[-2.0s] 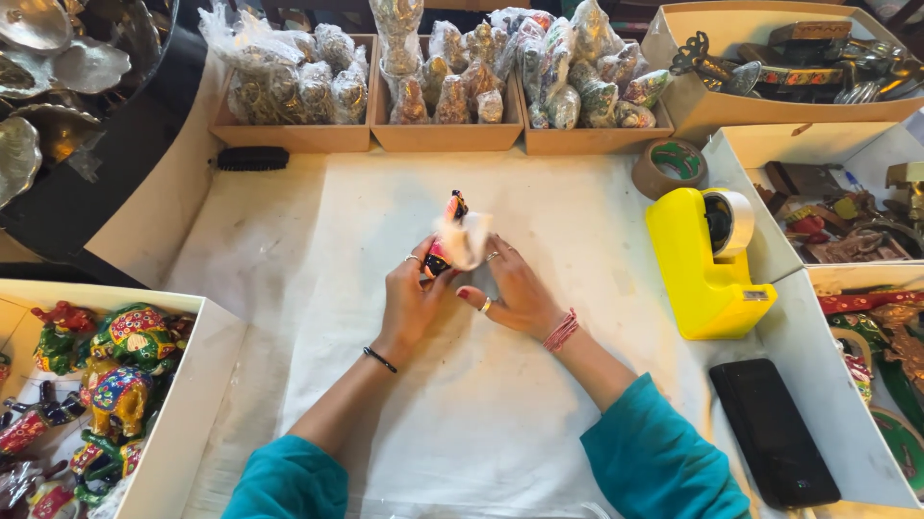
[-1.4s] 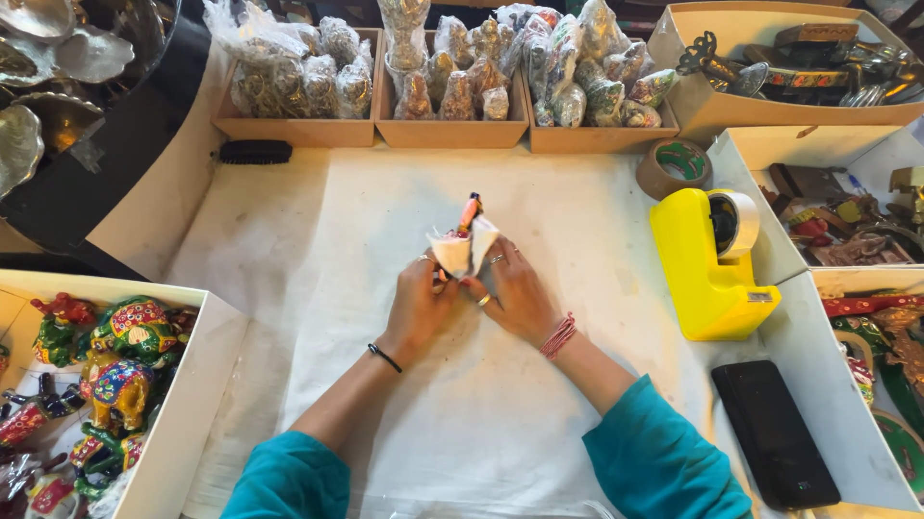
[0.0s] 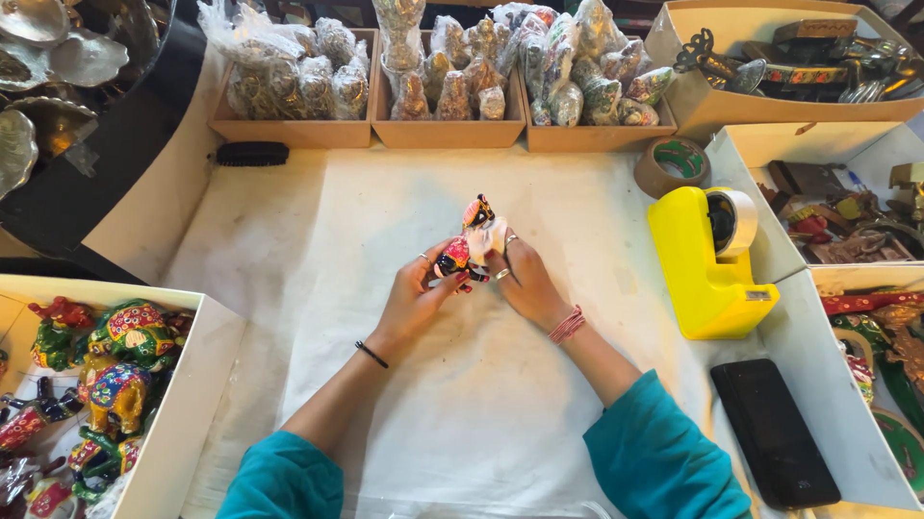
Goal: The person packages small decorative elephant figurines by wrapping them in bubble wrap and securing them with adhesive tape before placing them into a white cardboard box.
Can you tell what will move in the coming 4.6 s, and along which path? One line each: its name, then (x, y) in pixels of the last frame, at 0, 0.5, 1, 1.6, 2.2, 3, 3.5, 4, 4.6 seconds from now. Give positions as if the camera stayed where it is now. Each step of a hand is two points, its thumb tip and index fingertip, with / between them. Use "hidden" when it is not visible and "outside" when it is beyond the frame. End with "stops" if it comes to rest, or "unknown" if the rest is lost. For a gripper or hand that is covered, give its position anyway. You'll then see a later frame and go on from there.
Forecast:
black painted animal figurine: (461, 251) (461, 241) (458, 236) (469, 242) (471, 247) (442, 240) (452, 248) (428, 241) (441, 249)
small white wiping cloth: (487, 238) (488, 241) (490, 244) (492, 253) (498, 269) (514, 229) (466, 284) (485, 246) (477, 260)
left hand: (459, 276)/(458, 238) (451, 262)/(453, 235) (448, 256)/(450, 231) (456, 265)/(457, 236) (460, 270)/(463, 252) (442, 251)/(447, 250) (449, 258)/(452, 264) (430, 248)/(435, 249) (452, 265)/(449, 255)
right hand: (495, 257)/(497, 252) (490, 253)/(502, 245) (497, 241)/(509, 247) (511, 233)/(483, 249) (495, 259)/(483, 252) (533, 223)/(519, 231) (470, 274)/(481, 265) (498, 240)/(494, 227) (484, 254)/(476, 251)

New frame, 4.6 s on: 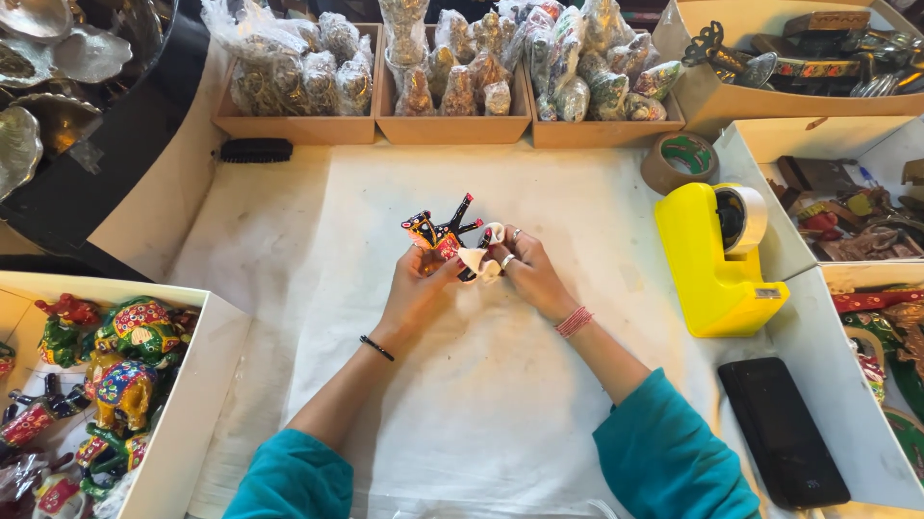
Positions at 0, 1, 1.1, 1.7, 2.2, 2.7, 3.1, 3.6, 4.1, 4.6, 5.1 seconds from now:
black painted animal figurine: (446, 244) (443, 249) (446, 251) (464, 255) (457, 251) (462, 257) (473, 256) (467, 255) (458, 259) (435, 250) (402, 300)
small white wiping cloth: (482, 255) (489, 246) (495, 242) (496, 249) (497, 210) (495, 245) (556, 239) (626, 231) (626, 231) hidden hidden
left hand: (458, 260)/(454, 250) (460, 260)/(452, 244) (457, 261)/(444, 243) (466, 264)/(473, 259) (457, 254)/(458, 234) (466, 258)/(464, 242) (466, 260)/(461, 251) (461, 267)/(447, 241) (357, 335)/(336, 297) outside outside
right hand: (490, 249)/(481, 246) (492, 241)/(481, 247) (502, 234)/(490, 238) (493, 242)/(483, 238) (516, 228)/(511, 202) (508, 226)/(499, 226) (586, 198)/(595, 201) (467, 272)/(482, 210) (482, 261)/(481, 224) (472, 246)/(476, 213) outside

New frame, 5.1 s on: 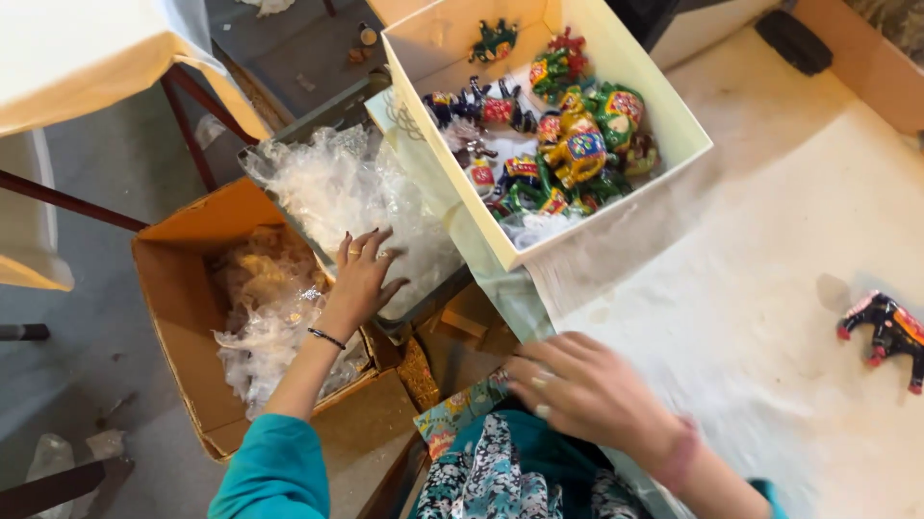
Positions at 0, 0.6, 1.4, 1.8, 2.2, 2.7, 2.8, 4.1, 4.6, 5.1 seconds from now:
clear bubble wrap sheet: hidden (394, 251) (406, 272) (411, 273) (404, 283) (425, 267) (427, 270) (407, 257) (397, 268) hidden
clear bubble wrap sheet: hidden hidden hidden hidden hidden hidden hidden hidden (271, 170) (404, 288)
left hand: (408, 284)/(403, 235) (408, 272)/(382, 231) (376, 274)/(379, 267) (408, 301)/(369, 268) (383, 268)/(385, 254) (375, 259)/(383, 253) (372, 260)/(380, 253) (414, 308)/(417, 300) (287, 168)/(284, 165) (429, 307)/(434, 291)
right hand: (515, 391)/(512, 369) (419, 321)/(421, 277) (456, 266)/(446, 243) (459, 269)/(457, 239) (486, 269)/(487, 264) (553, 222)/(548, 209) (554, 222)/(547, 212) (466, 351)/(453, 321) (461, 352)/(453, 328) (448, 329)/(427, 301)

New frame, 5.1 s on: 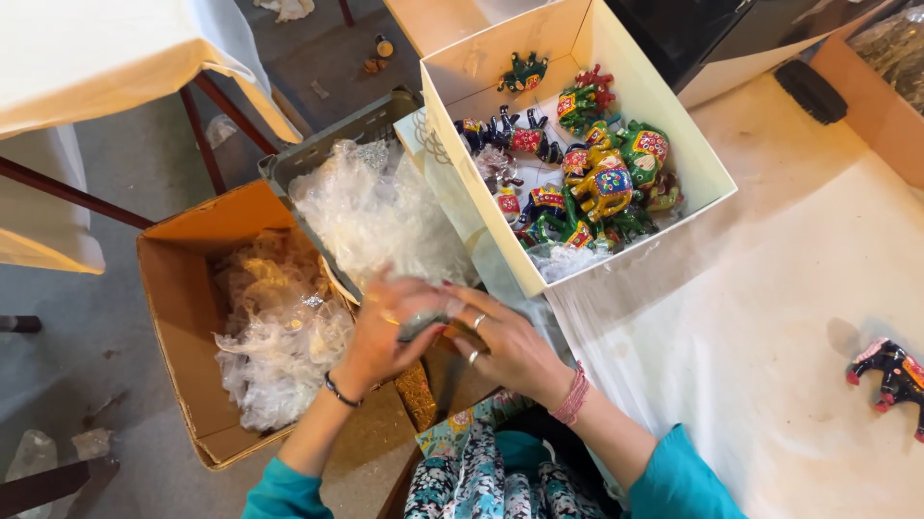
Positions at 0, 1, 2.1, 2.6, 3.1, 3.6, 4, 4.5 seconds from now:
clear bubble wrap sheet: (416, 306) (401, 388) (896, 429) (909, 356) (862, 321) (844, 303) (863, 334) (872, 315)
left hand: (439, 325)/(445, 310) (405, 271)/(399, 249) outside outside/(923, 235) (871, 202)/(839, 221) (804, 195)/(779, 193) (812, 211)/(782, 237) (827, 193)/(822, 225)
right hand: (459, 349)/(440, 321) (451, 399)/(440, 388) outside outside outside outside outside outside

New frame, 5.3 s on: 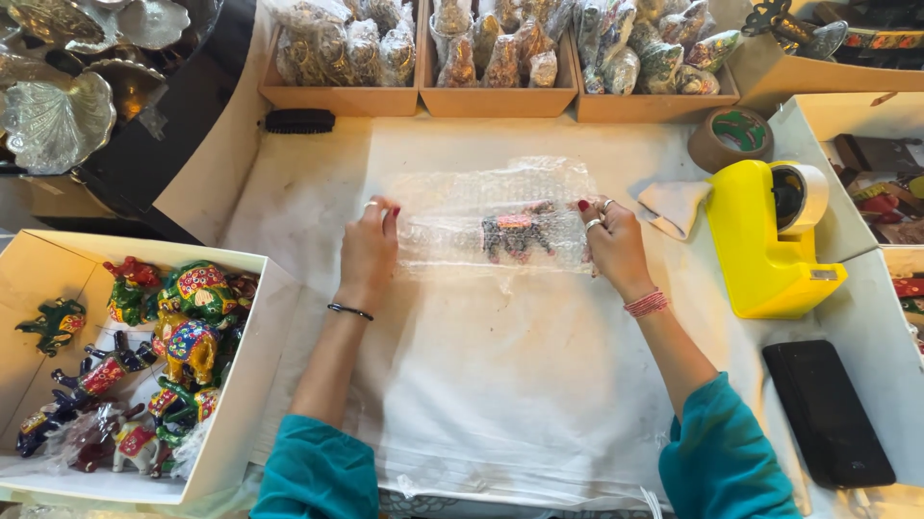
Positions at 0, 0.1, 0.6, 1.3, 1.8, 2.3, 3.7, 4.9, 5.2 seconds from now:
black painted animal figurine: (517, 232) (517, 232) (527, 228) (654, 171) (577, 209) (555, 199) (555, 199) (684, 142) (528, 225)
clear bubble wrap sheet: (491, 219) (494, 222) (401, 220) (521, 251) (557, 219) (557, 219) (557, 219) (514, 230) (513, 204)
left hand: (396, 210)/(391, 206) (406, 206)/(374, 186) (472, 233)/(474, 182) (641, 308)/(608, 232) (629, 272)/(623, 251) (447, 319)/(469, 308) (502, 178)/(516, 158) (544, 274)/(533, 253) (537, 286)/(535, 273)
right hand: (582, 203)/(573, 212) (583, 201)/(569, 210) (556, 219)/(563, 186) (659, 186)/(650, 177) (579, 227)/(577, 217) (646, 209)/(657, 178) (589, 240)/(582, 197) (666, 152)/(674, 134) (533, 243)/(525, 228)

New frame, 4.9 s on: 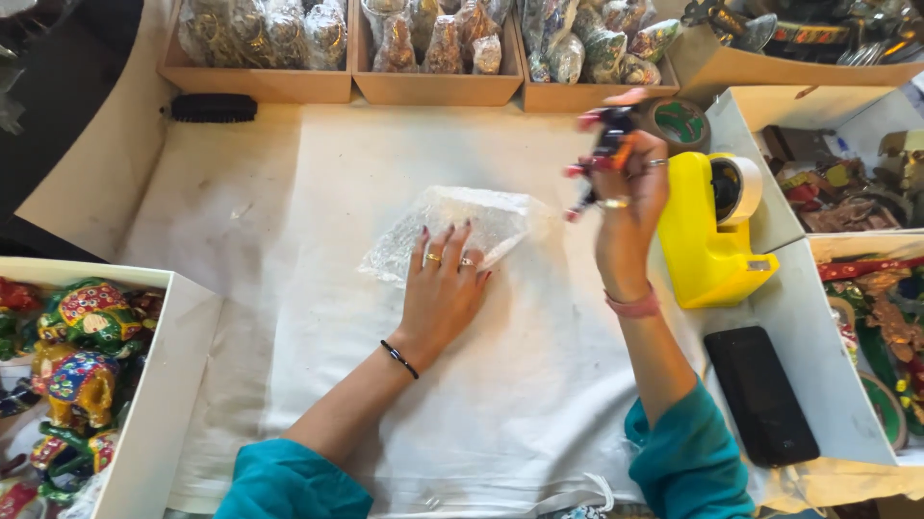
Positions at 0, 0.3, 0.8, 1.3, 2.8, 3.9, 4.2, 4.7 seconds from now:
black painted animal figurine: (611, 151) (468, 226) (479, 231) (474, 233) (468, 237) (482, 234) (482, 234) (486, 246)
clear bubble wrap sheet: (455, 231) (454, 204) (481, 232) (481, 228) (479, 223) (469, 221) (480, 211) (475, 218)
left hand: (485, 274)/(475, 254) (479, 285)/(476, 272) (490, 283)/(466, 217) (482, 298)/(441, 204) (467, 329)/(473, 298) (476, 321)/(477, 300) (489, 295)/(479, 254) (465, 238)/(452, 226)
right hand: (594, 160)/(602, 143) (474, 245)/(466, 230) (486, 233)/(487, 206) (492, 281)/(502, 211) (486, 271)/(471, 227) (510, 273)/(494, 223) (514, 261)/(516, 252) (513, 224)/(503, 217)

